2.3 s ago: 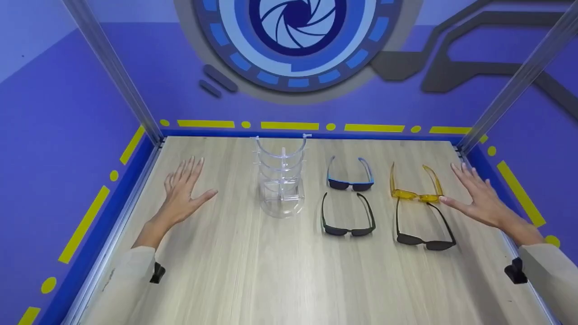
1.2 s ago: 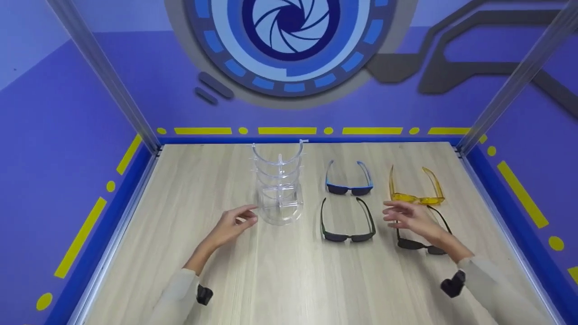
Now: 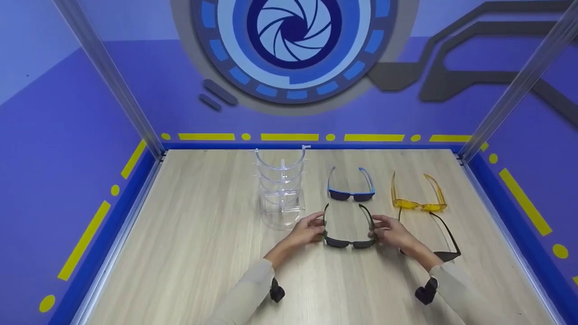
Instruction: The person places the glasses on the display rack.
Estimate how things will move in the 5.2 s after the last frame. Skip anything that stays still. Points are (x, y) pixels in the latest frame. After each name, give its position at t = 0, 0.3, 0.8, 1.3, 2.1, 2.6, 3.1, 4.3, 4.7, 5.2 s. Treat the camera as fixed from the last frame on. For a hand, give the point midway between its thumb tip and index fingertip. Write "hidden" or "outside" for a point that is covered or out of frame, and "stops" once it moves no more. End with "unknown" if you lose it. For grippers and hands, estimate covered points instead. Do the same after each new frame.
dark green-framed sunglasses: (350, 243) (349, 244) (341, 252) (327, 253) (309, 250) (298, 242) (292, 231) (282, 209) stops
left hand: (328, 223) (328, 224) (319, 231) (303, 233) (283, 232) (272, 226) (265, 216) (259, 199) (261, 200) (253, 201)
right hand: (377, 225) (376, 228) (370, 232) (356, 233) (339, 233) (327, 226) (320, 217) (310, 200) (310, 200) (322, 201)

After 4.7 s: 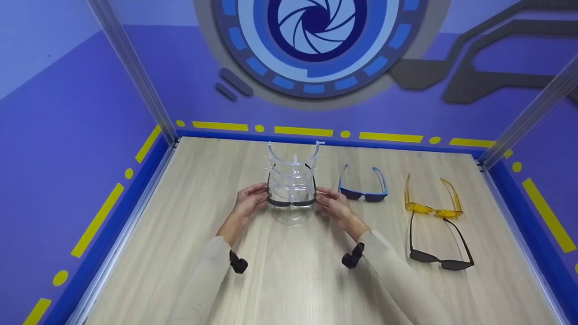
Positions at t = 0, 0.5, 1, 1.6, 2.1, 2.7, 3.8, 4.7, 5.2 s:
black sunglasses: (440, 261) (440, 261) (440, 261) (440, 261) (440, 261) (440, 261) (439, 269) (417, 261) (388, 256)
left hand: (271, 193) (263, 194) (264, 210) (300, 219) (339, 227) (387, 231) (413, 240) (386, 236) (358, 232)
right hand: (320, 197) (333, 199) (366, 204) (447, 205) (490, 224) (484, 246) (468, 256) (447, 246) (418, 240)

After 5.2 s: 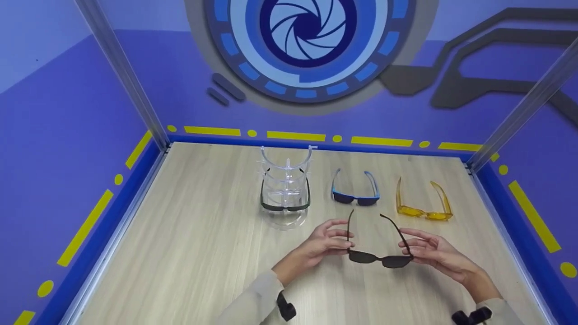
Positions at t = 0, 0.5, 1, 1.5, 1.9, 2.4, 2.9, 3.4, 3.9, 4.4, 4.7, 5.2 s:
black sunglasses: (380, 259) (347, 252) (319, 247) (301, 246) (296, 236) (291, 220) (288, 204) (287, 198) stops
left hand: (351, 236) (319, 231) (293, 227) (276, 225) (270, 218) (266, 204) (263, 192) (263, 187) (262, 185) (252, 187) (248, 212) (287, 230)
right hand: (410, 242) (378, 235) (351, 231) (334, 231) (328, 222) (323, 208) (319, 195) (317, 191) (315, 191) (319, 190) (329, 196) (358, 209)

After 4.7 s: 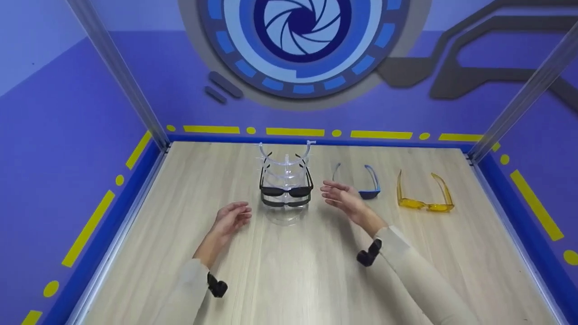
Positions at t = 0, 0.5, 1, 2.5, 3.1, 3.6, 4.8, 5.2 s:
blue-framed sunglasses: (358, 192) (358, 192) (358, 192) (362, 215) (360, 244) (364, 246) (322, 245) (306, 241)
left hand: (249, 209) (289, 225) (329, 213) (342, 207) (338, 227) (336, 227) (292, 224) (275, 223)
right hand: (329, 191) (358, 203) (374, 204) (387, 205) (386, 226) (393, 225) (357, 224) (340, 221)

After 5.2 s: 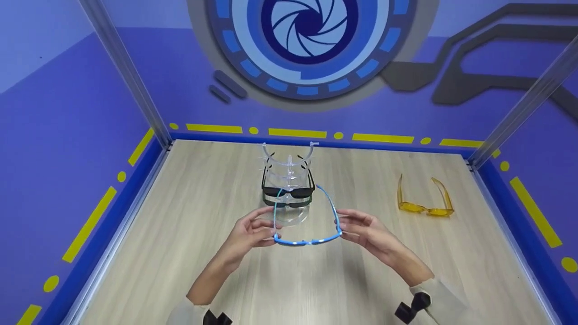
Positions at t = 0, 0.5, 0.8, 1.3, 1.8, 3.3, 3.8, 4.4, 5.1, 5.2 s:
blue-framed sunglasses: (308, 242) (289, 223) (287, 212) (289, 193) (288, 183) stops
left hand: (277, 222) (262, 207) (259, 198) (263, 180) (264, 170) (290, 221) (343, 231) (384, 200) (405, 200) (404, 201)
right hand: (341, 222) (326, 210) (321, 201) (322, 185) (321, 174) (399, 204) (433, 218) (465, 212) (457, 209) (457, 210)

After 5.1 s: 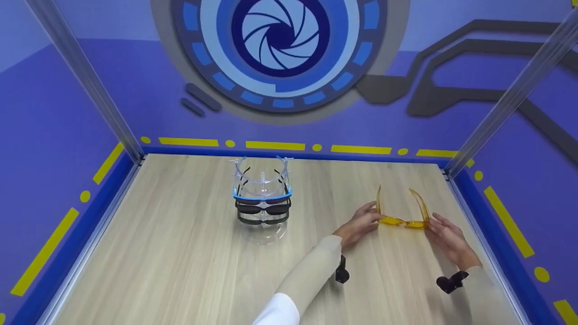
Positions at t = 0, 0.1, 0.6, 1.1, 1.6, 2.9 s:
yellow glasses: (403, 222) (403, 224) (392, 243) (358, 260) (346, 262) (283, 195)
left hand: (383, 213) (382, 214) (367, 226) (336, 243) (321, 245) (256, 177)
right hand: (435, 220) (434, 222) (421, 237) (390, 246) (375, 244) (321, 179)

